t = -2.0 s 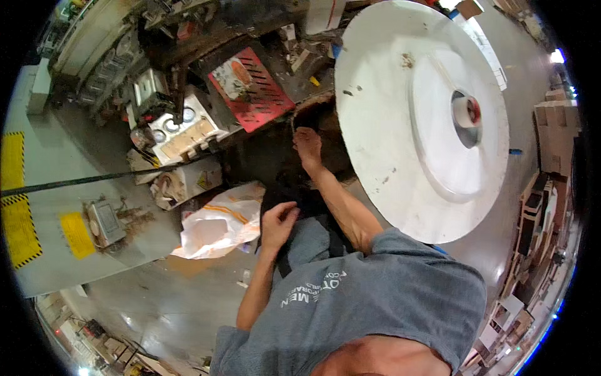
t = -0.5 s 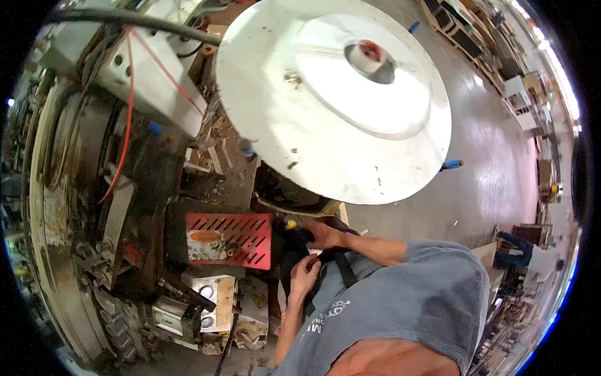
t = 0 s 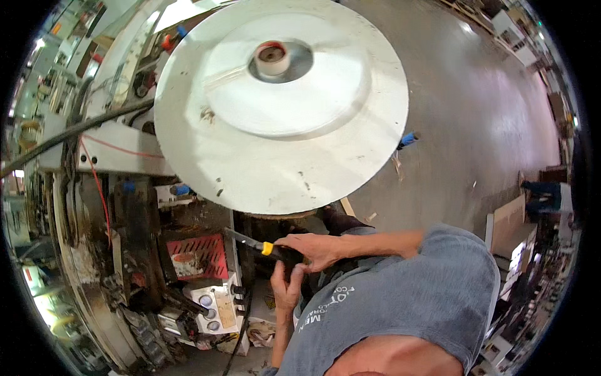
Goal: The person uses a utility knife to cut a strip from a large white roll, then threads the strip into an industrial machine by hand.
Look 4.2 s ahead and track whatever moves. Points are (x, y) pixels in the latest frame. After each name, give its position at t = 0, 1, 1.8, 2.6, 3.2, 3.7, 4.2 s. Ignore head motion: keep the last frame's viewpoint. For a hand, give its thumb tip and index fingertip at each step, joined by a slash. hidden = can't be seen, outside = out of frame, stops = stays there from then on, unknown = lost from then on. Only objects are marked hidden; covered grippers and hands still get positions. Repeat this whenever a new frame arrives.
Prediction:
black and yellow utility knife: (269, 249) (277, 177) (328, 69) (314, 19) (350, 45) (348, 43) (236, 119)
large white roll of edge banding: (285, 75) (285, 75) (285, 75) (290, 70) (293, 67) (293, 64) (294, 59)
strip of clear tape: (331, 50) (331, 50) (331, 50) (347, 31) (382, 33) (462, 53) hidden
left hand: (297, 267)/(293, 258) (285, 196)/(268, 176) (325, 88)/(318, 72) (334, 42)/(298, 22) (360, 75)/(333, 51) (355, 62)/(331, 49) (245, 132)/(226, 125)
right hand: (300, 267)/(276, 243) (380, 63)/(374, 55) (332, 49)/(330, 46) (350, 31)/(345, 35) (378, 36)/(377, 38) (463, 53)/(460, 53) (315, 68)/(309, 71)

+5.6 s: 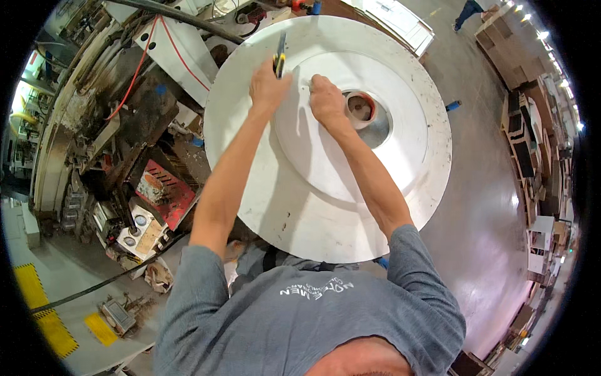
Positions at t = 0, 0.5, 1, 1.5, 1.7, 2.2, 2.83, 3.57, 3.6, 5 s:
black and yellow utility knife: (280, 60) (311, 80) (312, 82) (282, 86) (314, 156) (207, 225) (189, 259) (273, 166) (279, 161) (148, 293)
strip of clear tape: (308, 85) (340, 82) (428, 142) (446, 228) (382, 220) (249, 262) (261, 212) hidden hidden hidden
left hand: (289, 77)/(277, 65) (326, 111)/(302, 89) (327, 110)/(303, 89) (305, 113)/(292, 112) (349, 180)/(345, 176) (229, 248)/(231, 244) (201, 266)/(201, 260) (278, 209)/(265, 195) (283, 204)/(267, 187) unknown
right hand: (314, 89)/(315, 86) (335, 79)/(334, 84) (451, 124)/(447, 121) (494, 202)/(476, 198) (460, 174)/(438, 182) (253, 266)/(248, 247) (264, 222)/(266, 220) (281, 229)/(276, 207) (286, 222)/(281, 201) (127, 254)/(94, 255)

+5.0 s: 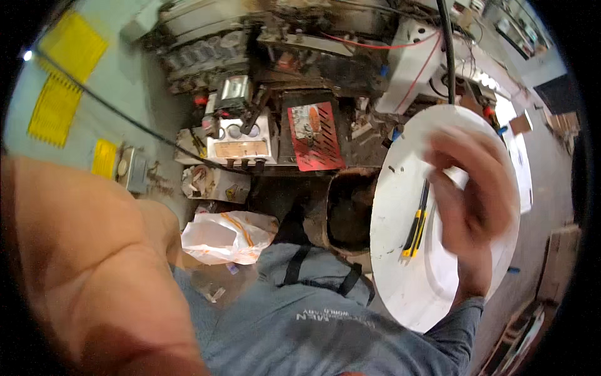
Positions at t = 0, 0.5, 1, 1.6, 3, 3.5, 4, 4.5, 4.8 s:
black and yellow utility knife: (420, 216) (422, 211) (418, 225) (382, 185) (301, 22) (296, 27) (299, 31) (316, 20) (320, 24)
left hand: (148, 132)/outside (303, 169)/(311, 159) (342, 188)/(353, 182) (328, 175)/(341, 163) (284, 16)/(294, 14) (283, 22)/(291, 20) (288, 24)/(294, 23) (306, 10)/(308, 8) (308, 13)/(313, 11)
right hand: (435, 173)/(428, 137) (424, 211)/(435, 200) (410, 240)/(422, 237) (364, 193)/(387, 188) (308, 83)/(306, 84) (309, 81)/(305, 87) (321, 83)/(313, 86) (321, 89)/(316, 95) (320, 90)/(317, 94)

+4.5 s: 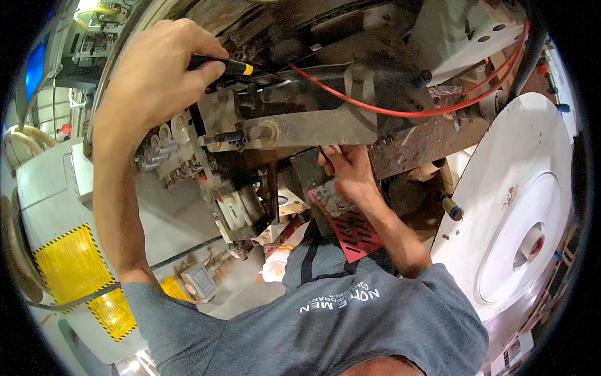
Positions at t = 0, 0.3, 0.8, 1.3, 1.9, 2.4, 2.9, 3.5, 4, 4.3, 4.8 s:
black and yellow utility knife: (244, 69) (256, 67) (258, 84) (258, 80) (294, 76) (312, 70) (282, 77) (296, 78) (275, 87) (287, 80) (298, 76)
left hand: (208, 63)/(208, 50) (217, 66)/(223, 46) (227, 86)/(234, 67) (233, 89)/(243, 80) (265, 99)/(279, 77) (274, 82)/(292, 70) (255, 83)/(259, 81) (276, 85)/(280, 77) (256, 91)/(258, 83) (265, 84)/(270, 75) (257, 94)/(269, 78)
right hand: (325, 144)/(323, 156) (325, 146)/(323, 153) (322, 148)/(323, 156) (322, 149)/(321, 157) (322, 143)/(320, 157) (317, 145)/(314, 155) (310, 161)/(310, 163) (313, 159)/(314, 161) (309, 152)/(309, 159) (308, 152)/(308, 158) (352, 145)/(351, 136)

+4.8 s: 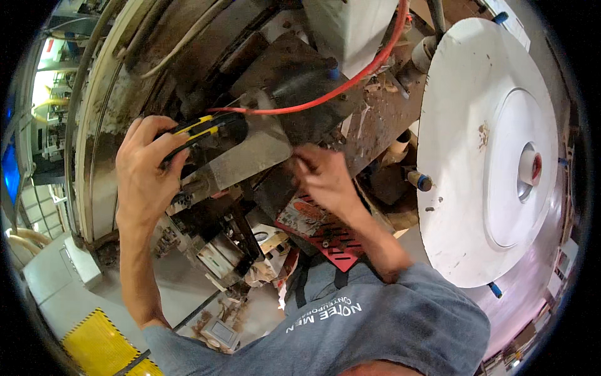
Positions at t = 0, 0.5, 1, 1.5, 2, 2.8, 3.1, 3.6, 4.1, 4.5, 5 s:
black and yellow utility knife: (207, 125) (219, 117) (186, 144) (195, 142) (196, 141) (196, 135) (225, 147) (200, 136) (170, 127) (120, 174) (213, 252)
short white edge banding offcut: (225, 124) (225, 124) (225, 124) (225, 124) (225, 124) (225, 124) (236, 137) (256, 160) (277, 184) (391, 263) (398, 257)
left hand: (180, 155)/(181, 138) (195, 141)/(194, 124) (169, 151)/(163, 142) (183, 140)/(177, 131) (184, 137)/(178, 131) (184, 135)/(177, 130) (205, 141)/(201, 132) (199, 140)/(191, 130) (140, 144)/(137, 131) (111, 191)/(108, 169) (178, 283)/(175, 264)
right hand: (292, 163)/(290, 154) (290, 116)/(284, 101) (247, 178)/(252, 172) (252, 173)/(251, 180) (272, 151)/(271, 149) (268, 157)/(271, 157) (259, 173)/(259, 181) (288, 164)/(291, 147) (319, 178)/(321, 180) (419, 264)/(422, 269) (403, 258)/(404, 257)

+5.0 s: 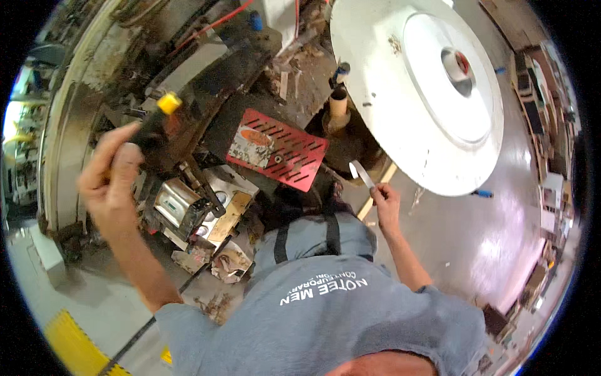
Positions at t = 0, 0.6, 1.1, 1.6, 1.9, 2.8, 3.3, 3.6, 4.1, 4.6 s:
black and yellow utility knife: (167, 106) (358, 123) (384, 74) (408, 128) (415, 138) (430, 134) (427, 140) (425, 147) (382, 156) (427, 138)
large white roll of edge banding: (448, 77) (448, 77) (448, 77) (448, 77) (437, 74) (434, 74) (433, 78) (447, 76) (454, 87) (450, 78)
large white turntable disc: (420, 89) (420, 89) (420, 89) (420, 89) (420, 89) (420, 89) (420, 89) (434, 90) (441, 98) (438, 95)
left hand: (128, 146)/(131, 126) (345, 159)/(334, 140) (373, 107)/(366, 89) (392, 146)/(398, 145) (401, 164)/(409, 158) (421, 156)/(423, 149) (423, 167)/(422, 154) (427, 180)/(424, 154) (402, 185)/(398, 182) (417, 159)/(422, 146)
right hand: (372, 189)/(373, 191) (379, 191)/(375, 177) (461, 161)/(462, 153) (493, 125)/(495, 124) (484, 100)/(484, 103) (481, 108)/(481, 106) (476, 116)/(475, 113) (479, 126)/(481, 126) (460, 155)/(461, 166) (421, 146)/(416, 155)

